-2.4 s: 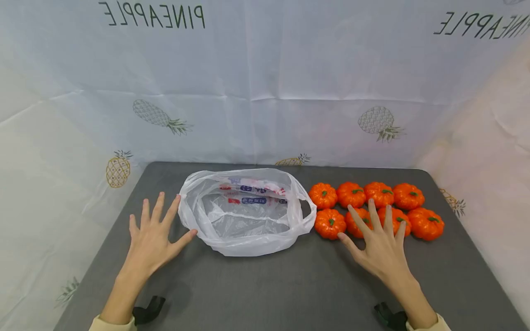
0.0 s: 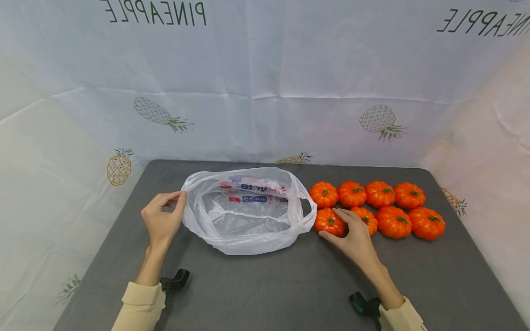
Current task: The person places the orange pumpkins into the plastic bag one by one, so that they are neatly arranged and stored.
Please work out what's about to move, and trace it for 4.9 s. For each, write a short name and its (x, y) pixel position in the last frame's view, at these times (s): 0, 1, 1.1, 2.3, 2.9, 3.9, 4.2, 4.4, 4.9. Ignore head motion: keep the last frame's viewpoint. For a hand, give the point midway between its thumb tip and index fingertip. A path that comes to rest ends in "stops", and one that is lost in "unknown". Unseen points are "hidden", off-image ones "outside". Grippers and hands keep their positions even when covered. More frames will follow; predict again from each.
small orange pumpkin: (330, 222) (333, 225) (335, 222) (260, 207) (238, 208) (216, 201) stops
right hand: (327, 223) (333, 224) (336, 221) (255, 207) (231, 208) (211, 201) stops

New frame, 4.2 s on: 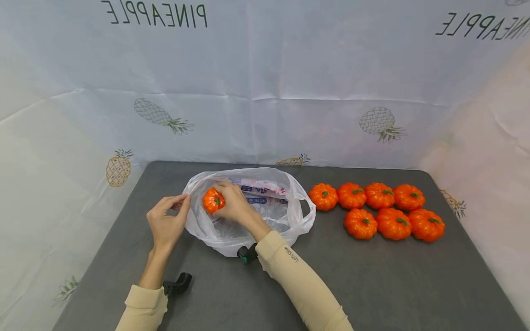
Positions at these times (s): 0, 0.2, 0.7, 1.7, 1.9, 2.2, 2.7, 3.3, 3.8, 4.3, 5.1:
right hand: (210, 201) (210, 200) (212, 200) (216, 200) (215, 200) (216, 200) (220, 200) (244, 204) (287, 211) (329, 218) (370, 225)

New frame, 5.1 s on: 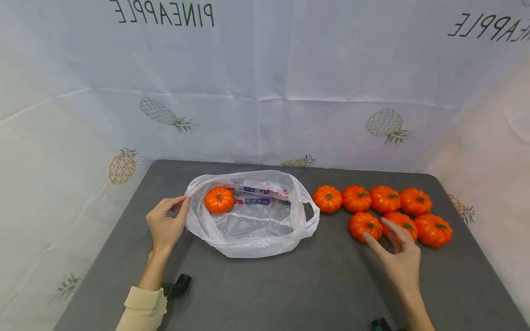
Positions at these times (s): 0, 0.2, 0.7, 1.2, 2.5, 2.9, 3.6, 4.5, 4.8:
small orange pumpkin: (364, 227) (364, 227) (364, 227) (363, 226) (354, 224) (340, 218) (307, 205) (255, 206) (250, 201)
right hand: (376, 229) (376, 230) (374, 232) (368, 229) (356, 225) (343, 218) (305, 206) (251, 206) (246, 202)

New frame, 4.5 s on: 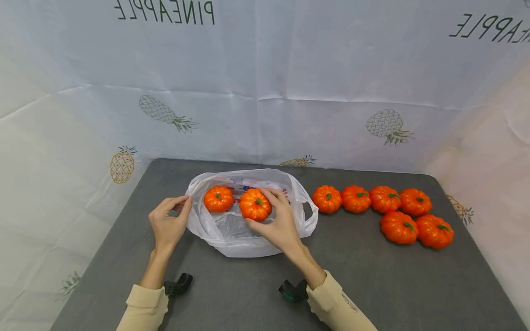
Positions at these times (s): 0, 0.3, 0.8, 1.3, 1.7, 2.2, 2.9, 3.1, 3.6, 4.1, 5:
small orange pumpkin: (255, 205) (250, 201) (242, 199) (244, 196) (245, 195) stops
right hand: (251, 206) (246, 202) (238, 199) (240, 196) (242, 196) (243, 197) (246, 198) (246, 198) (245, 197) (245, 197) (253, 197)

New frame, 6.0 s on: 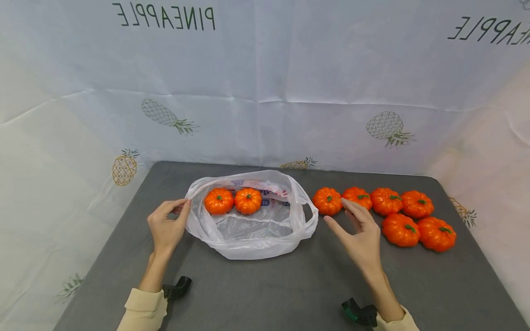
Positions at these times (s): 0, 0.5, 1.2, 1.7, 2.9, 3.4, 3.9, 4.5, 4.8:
small orange pumpkin: (401, 230) (401, 230) (401, 230) (401, 230) (390, 231) (385, 225) (369, 219) (337, 212) (319, 209)
right hand: (336, 211) (385, 221) (410, 225) (407, 228) (397, 232) (388, 225) (374, 220) (341, 213) (323, 213)

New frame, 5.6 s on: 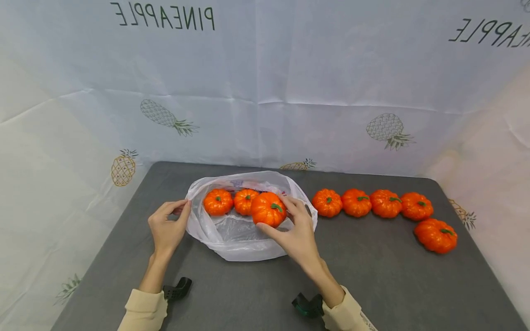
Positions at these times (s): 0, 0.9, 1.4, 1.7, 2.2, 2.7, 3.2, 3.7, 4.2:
right hand: (266, 212) (265, 207) (269, 205) (270, 207) (273, 210) stops

